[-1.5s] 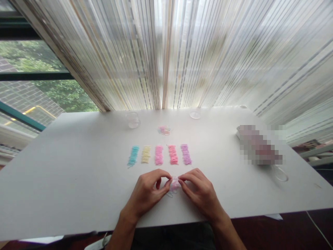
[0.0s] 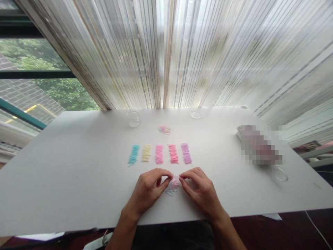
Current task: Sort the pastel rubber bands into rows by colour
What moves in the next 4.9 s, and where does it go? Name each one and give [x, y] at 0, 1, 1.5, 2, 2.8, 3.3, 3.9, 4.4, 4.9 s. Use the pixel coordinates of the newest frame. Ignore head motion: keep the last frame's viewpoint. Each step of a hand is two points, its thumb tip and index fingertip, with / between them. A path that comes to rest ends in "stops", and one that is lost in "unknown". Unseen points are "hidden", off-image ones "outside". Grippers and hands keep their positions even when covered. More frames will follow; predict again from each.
purple rubber band: [176, 176] [190, 163] [190, 164] [190, 166] [191, 166] [190, 167] [190, 166] hidden hidden
left hand: [170, 179]/[173, 177] [171, 180]/[174, 179] [170, 179]/[174, 180] [170, 180]/[173, 179] [169, 179]/[172, 178] [165, 184]/[169, 182] [161, 186]/[166, 183] [165, 184]/[167, 184] [162, 182]/[166, 182]
right hand: [182, 178]/[180, 179] [195, 164]/[193, 165] [196, 165]/[193, 165] [196, 167]/[193, 167] [198, 170]/[192, 169] [196, 170]/[188, 167] [196, 170]/[190, 170] [181, 178]/[174, 174] [177, 183]/[174, 184]

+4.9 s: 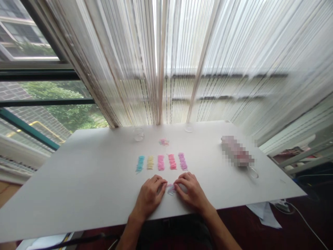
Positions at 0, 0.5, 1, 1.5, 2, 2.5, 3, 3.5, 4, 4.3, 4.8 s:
coral pink rubber band: hidden hidden hidden hidden [174, 177] [175, 177] [174, 169] [175, 170] [174, 169] hidden hidden
left hand: [165, 185]/[168, 185] [167, 188]/[169, 188] [169, 189]/[170, 189] [170, 187]/[171, 186] [171, 180]/[174, 179] [171, 178]/[173, 179] [171, 169]/[172, 171] [171, 169]/[171, 171] [165, 181]/[166, 183] [166, 190]/[168, 189] [168, 189]/[170, 190]
right hand: [177, 185]/[174, 186] [182, 184]/[176, 182] [178, 187]/[176, 188] [179, 184]/[176, 184] [179, 178]/[177, 177] [179, 177]/[177, 176] [184, 171]/[182, 169] [179, 175]/[176, 174] [178, 174]/[174, 171] [180, 173]/[176, 174] [180, 188]/[177, 186]

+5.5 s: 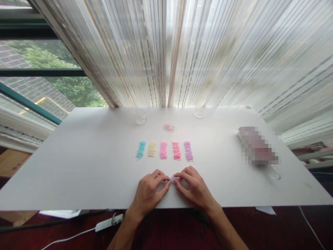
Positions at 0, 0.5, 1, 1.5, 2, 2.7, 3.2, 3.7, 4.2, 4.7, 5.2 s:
teal rubber band: hidden hidden hidden hidden hidden [171, 176] [138, 161] [139, 159] stops
left hand: [168, 181]/[170, 181] [169, 180]/[170, 179] [169, 181]/[170, 181] [168, 181]/[170, 178] [170, 179]/[173, 180] [167, 176]/[169, 176] [134, 162]/[136, 161] [135, 158]/[136, 159] [137, 156]/[137, 157] [148, 165]/[150, 165] [169, 178]/[172, 178]
right hand: [176, 179]/[173, 178] [178, 179]/[175, 180] [179, 179]/[177, 179] [179, 178]/[177, 179] [179, 178]/[176, 179] [181, 177]/[178, 176] [181, 177]/[177, 178] [181, 176]/[177, 178] [181, 176]/[177, 178] [183, 175]/[179, 173] [179, 179]/[176, 179]

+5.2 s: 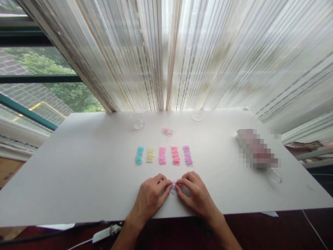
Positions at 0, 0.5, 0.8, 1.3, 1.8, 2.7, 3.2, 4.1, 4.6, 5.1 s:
pale yellow rubber band: hidden hidden [175, 183] [156, 171] [150, 170] [150, 163] [150, 163] hidden hidden hidden
left hand: [169, 185]/[172, 185] [171, 185]/[175, 185] [172, 184]/[174, 184] [151, 172]/[154, 172] [146, 171]/[147, 171] [145, 164]/[147, 163] [150, 167]/[151, 167] [170, 188]/[172, 183] [171, 186]/[174, 187] [174, 186]/[175, 185]
right hand: [178, 186]/[175, 186] [179, 184]/[175, 184] [180, 183]/[177, 185] [182, 181]/[179, 179] [182, 181]/[178, 180] [181, 181]/[177, 181] [181, 181]/[178, 182] [187, 183]/[182, 181] [180, 186]/[177, 184] [181, 185]/[178, 185]

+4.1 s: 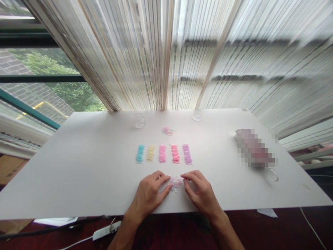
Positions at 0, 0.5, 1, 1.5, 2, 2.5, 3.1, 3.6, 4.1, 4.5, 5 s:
teal rubber band: hidden hidden hidden [157, 168] [138, 162] [139, 165] [139, 162] hidden hidden hidden hidden
left hand: [169, 184]/[171, 180] [171, 183]/[173, 183] [173, 183]/[174, 182] [156, 172]/[158, 172] [134, 164]/[136, 162] [135, 164]/[136, 165] [137, 164]/[137, 163] [171, 182]/[172, 182] [172, 182]/[173, 183] stops

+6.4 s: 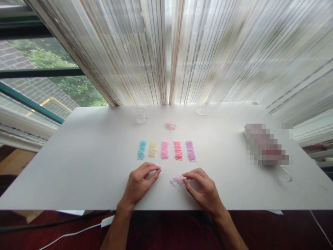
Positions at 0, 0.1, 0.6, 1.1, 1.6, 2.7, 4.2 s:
light pink rubber band: [162, 169] [153, 165] [148, 161] [165, 160] [165, 159] hidden hidden
left hand: [158, 171]/[161, 170] [149, 167]/[151, 166] [144, 163]/[145, 163] [161, 163]/[163, 163] [164, 163]/[165, 162] [181, 169]/[184, 168] [170, 184]/[173, 180]
right hand: [186, 179]/[182, 177] [186, 179]/[182, 177] [186, 178]/[182, 178] [185, 177]/[181, 177] [185, 178]/[182, 178] [191, 172]/[190, 166] [182, 187]/[178, 184]

